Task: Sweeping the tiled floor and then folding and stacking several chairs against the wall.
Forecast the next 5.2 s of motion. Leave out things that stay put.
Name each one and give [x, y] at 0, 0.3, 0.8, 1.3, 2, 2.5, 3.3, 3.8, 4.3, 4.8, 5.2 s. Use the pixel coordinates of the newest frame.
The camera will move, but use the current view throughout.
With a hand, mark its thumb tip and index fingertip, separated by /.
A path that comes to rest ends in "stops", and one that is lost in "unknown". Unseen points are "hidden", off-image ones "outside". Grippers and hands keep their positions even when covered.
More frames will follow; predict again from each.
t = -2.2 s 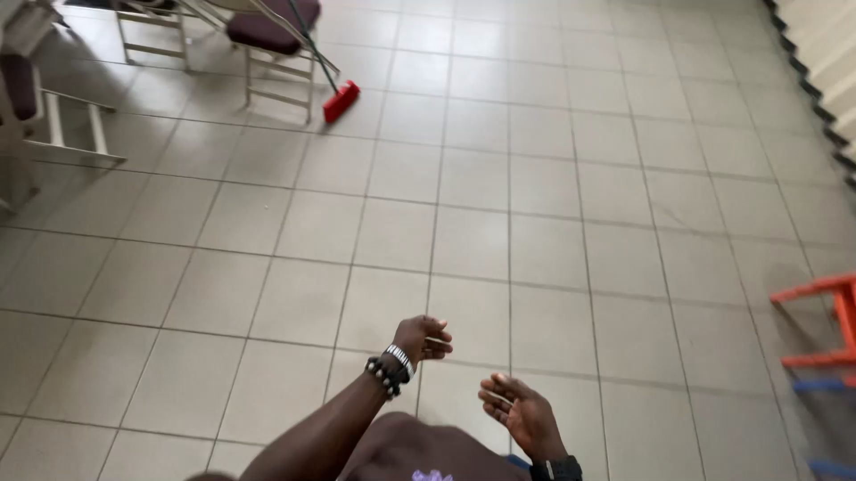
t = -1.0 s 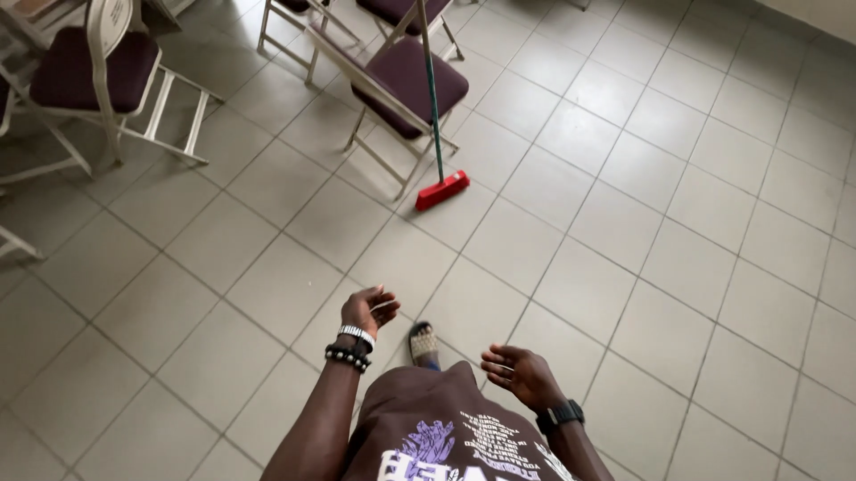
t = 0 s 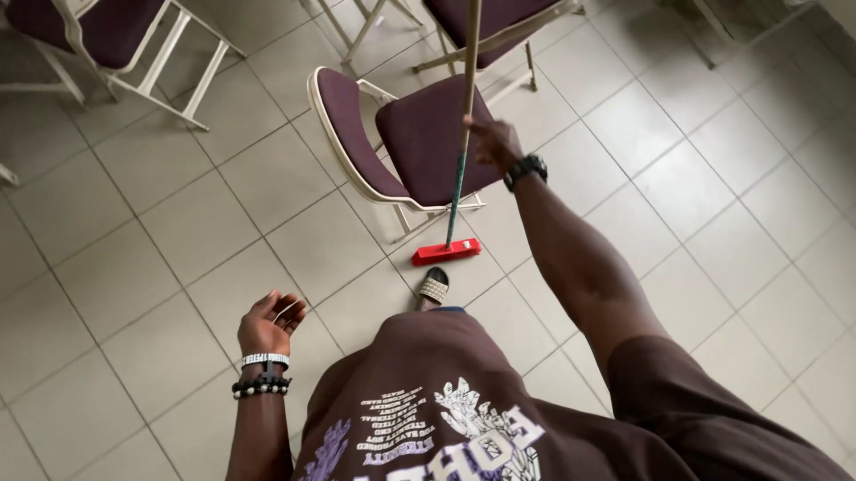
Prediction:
red broom with wooden handle: [465, 131] [464, 129] [507, 204] [466, 181] [553, 191] [518, 85] [667, 123] [704, 171] [694, 154] [788, 216] [698, 176]
left hand: [270, 293]/[278, 294] [330, 267]/[335, 269] [340, 250]/[343, 250] [486, 180]/[459, 135] [469, 290]/[487, 305] [573, 75]/[561, 124] outside outside outside outside outside
right hand: [467, 119]/[470, 132] [442, 80]/[452, 77] [488, 195]/[493, 211] [454, 191]/[458, 190] [526, 184]/[540, 183] [477, 85]/[497, 87] [582, 151]/[579, 147] [622, 192]/[618, 185] [595, 150]/[595, 144] [697, 244]/[700, 225] [607, 185]/[573, 162]

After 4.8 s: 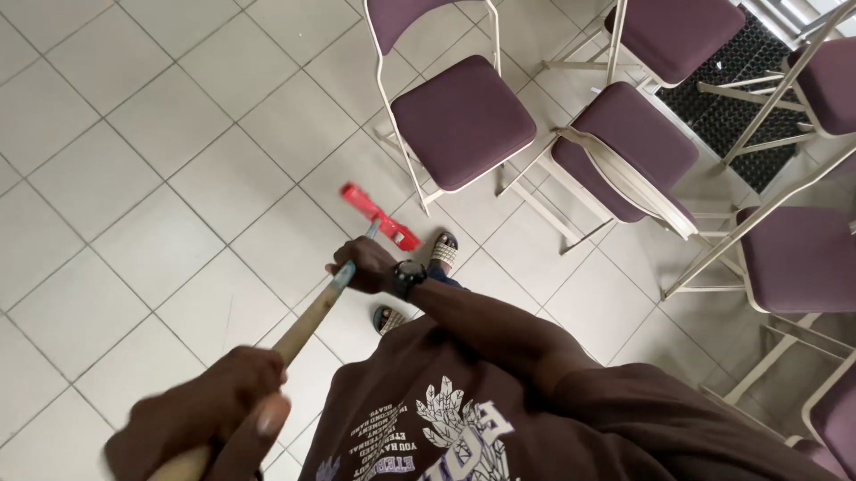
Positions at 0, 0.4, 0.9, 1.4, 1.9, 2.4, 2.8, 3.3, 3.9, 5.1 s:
red broom with wooden handle: [334, 287] [345, 221] [329, 304] hidden [402, 302] [407, 283] [280, 345] [290, 343] [655, 476] outside
left hand: [232, 381]/[235, 382] [323, 288]/[330, 298] [240, 410]/[251, 425] [410, 316]/[397, 325] [346, 425]/[293, 462] [306, 314]/[326, 335] [235, 391]/[241, 420] [213, 434]/[208, 463] [422, 377]/[395, 394] outside
right hand: [329, 268]/[354, 274] [385, 171]/[402, 130] [311, 298]/[338, 294] [448, 194]/[467, 188] [346, 263]/[370, 268] [394, 199]/[400, 173] [310, 292]/[336, 290] [352, 301]/[359, 289] [426, 298]/[438, 298] outside

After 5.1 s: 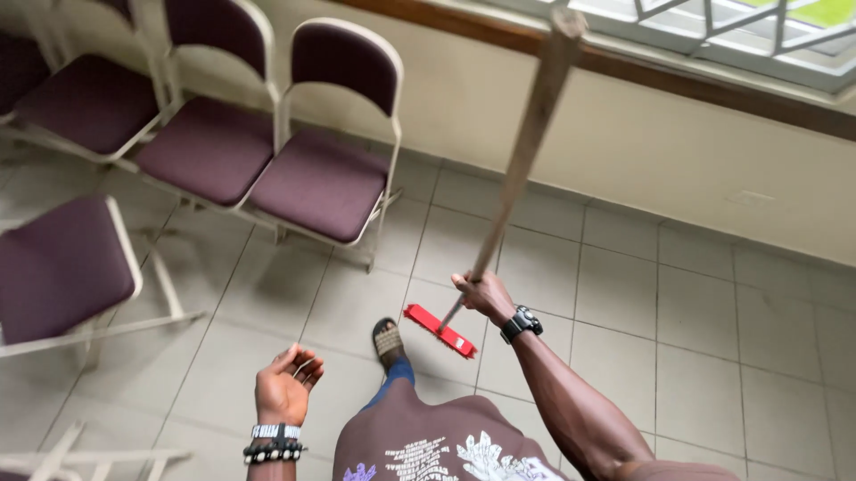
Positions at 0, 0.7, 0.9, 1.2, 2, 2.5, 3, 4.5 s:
red broom with wooden handle: [481, 267] [557, 54] [555, 38] outside outside stops
purple padded folding chair: [325, 167] [325, 167] [325, 167] [325, 167] [325, 167] [334, 162] [330, 191] [356, 299]
left hand: [290, 348]/[298, 349] [381, 167]/[387, 172] [378, 169]/[382, 172] [409, 160]/[414, 163] [353, 202]/[357, 205] [369, 262]/[374, 262] [398, 216]/[400, 217] [333, 326]/[308, 350]
right hand: [453, 274]/[460, 288] [519, 122]/[525, 135] [518, 110]/[522, 119] [542, 60]/[543, 73] [415, 145]/[427, 153] [351, 36]/[367, 40] [350, 91]/[353, 106] [293, 238]/[294, 252]

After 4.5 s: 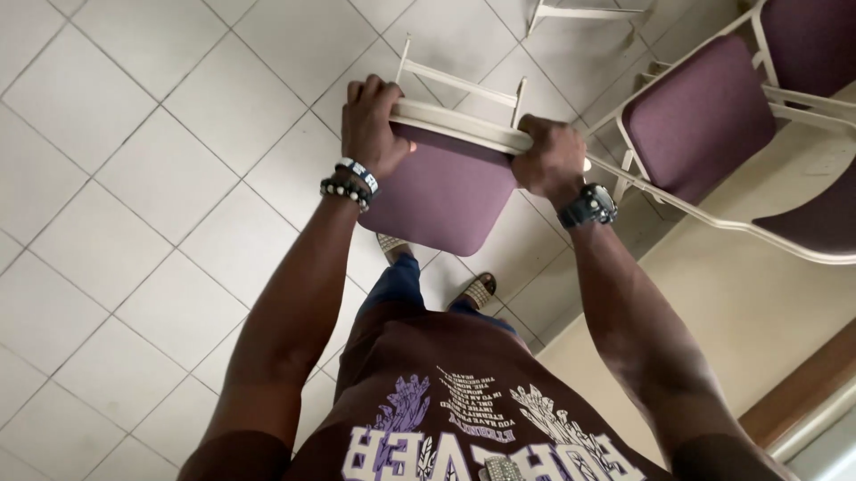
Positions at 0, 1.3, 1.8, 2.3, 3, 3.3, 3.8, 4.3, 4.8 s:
purple padded folding chair: [441, 180] [439, 169] [434, 157] [431, 147] [438, 204] [441, 198] [442, 204] [441, 198] [445, 189]
left hand: [411, 144]/[399, 104] [476, 161]/[466, 59] unknown
right hand: [533, 153]/[518, 145] [531, 352]/[527, 347] [530, 449]/[528, 454] outside outside outside outside outside outside

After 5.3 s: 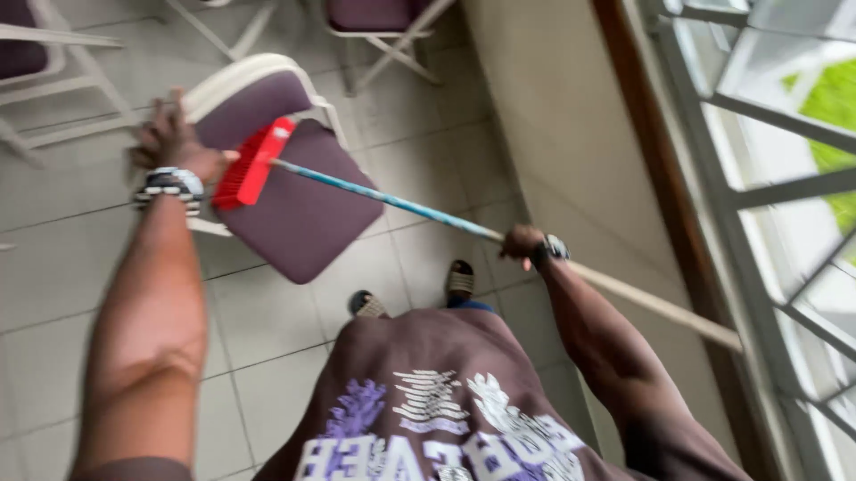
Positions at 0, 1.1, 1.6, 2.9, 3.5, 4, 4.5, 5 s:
red broom with wooden handle: [495, 237] [448, 258] [486, 294] [568, 290] [615, 232] [627, 248] [600, 244] [427, 215]
purple padded folding chair: [288, 180] [286, 187] [280, 185] [290, 181] [315, 184] [289, 192] [293, 187] [300, 179]
left hand: [237, 158]/[172, 85] [249, 170]/[194, 100] [249, 156]/[190, 107] [236, 158]/[163, 78] [263, 179]/[192, 107] [230, 169]/[178, 174] unknown
right hand: [502, 255]/[514, 251] [440, 268]/[426, 249] [482, 305]/[474, 289] [571, 287]/[573, 292] [603, 237]/[603, 243] [612, 248]/[613, 252] [575, 228]/[571, 221] [360, 171]/[354, 169]

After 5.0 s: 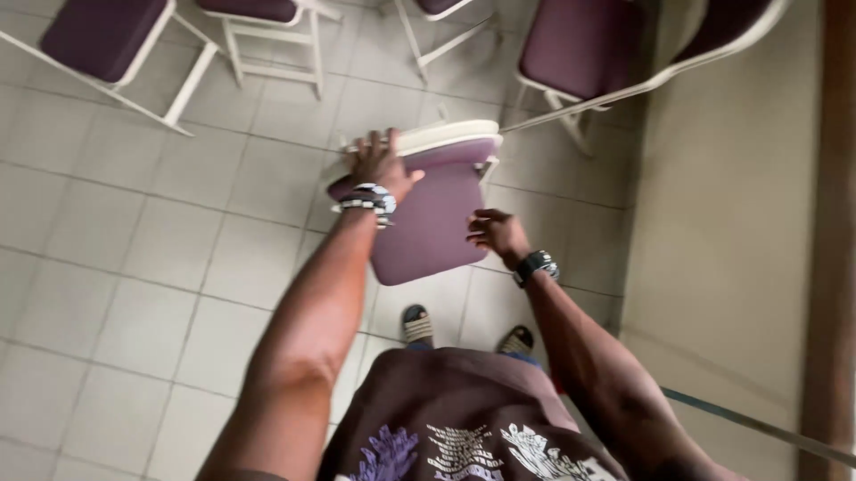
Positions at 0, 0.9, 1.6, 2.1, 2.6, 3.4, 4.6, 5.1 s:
purple padded folding chair: [425, 207] [385, 135] [315, 139] [291, 129] [289, 121] [230, 135] [191, 248] [137, 183]
left hand: [417, 180]/[393, 132] [359, 170]/[334, 187] [269, 126]/[258, 137] [230, 96]/[208, 91] [258, 72]/[238, 62] [113, 132]/[103, 132] [68, 261]/[49, 283] [113, 192]/[90, 216]
right hand: [478, 222]/[472, 216] [459, 250]/[464, 260] [395, 153]/[414, 168] [370, 142]/[387, 160] [359, 166]/[365, 192] [307, 119]/[344, 141] [282, 234]/[295, 256] [265, 234]/[272, 239]

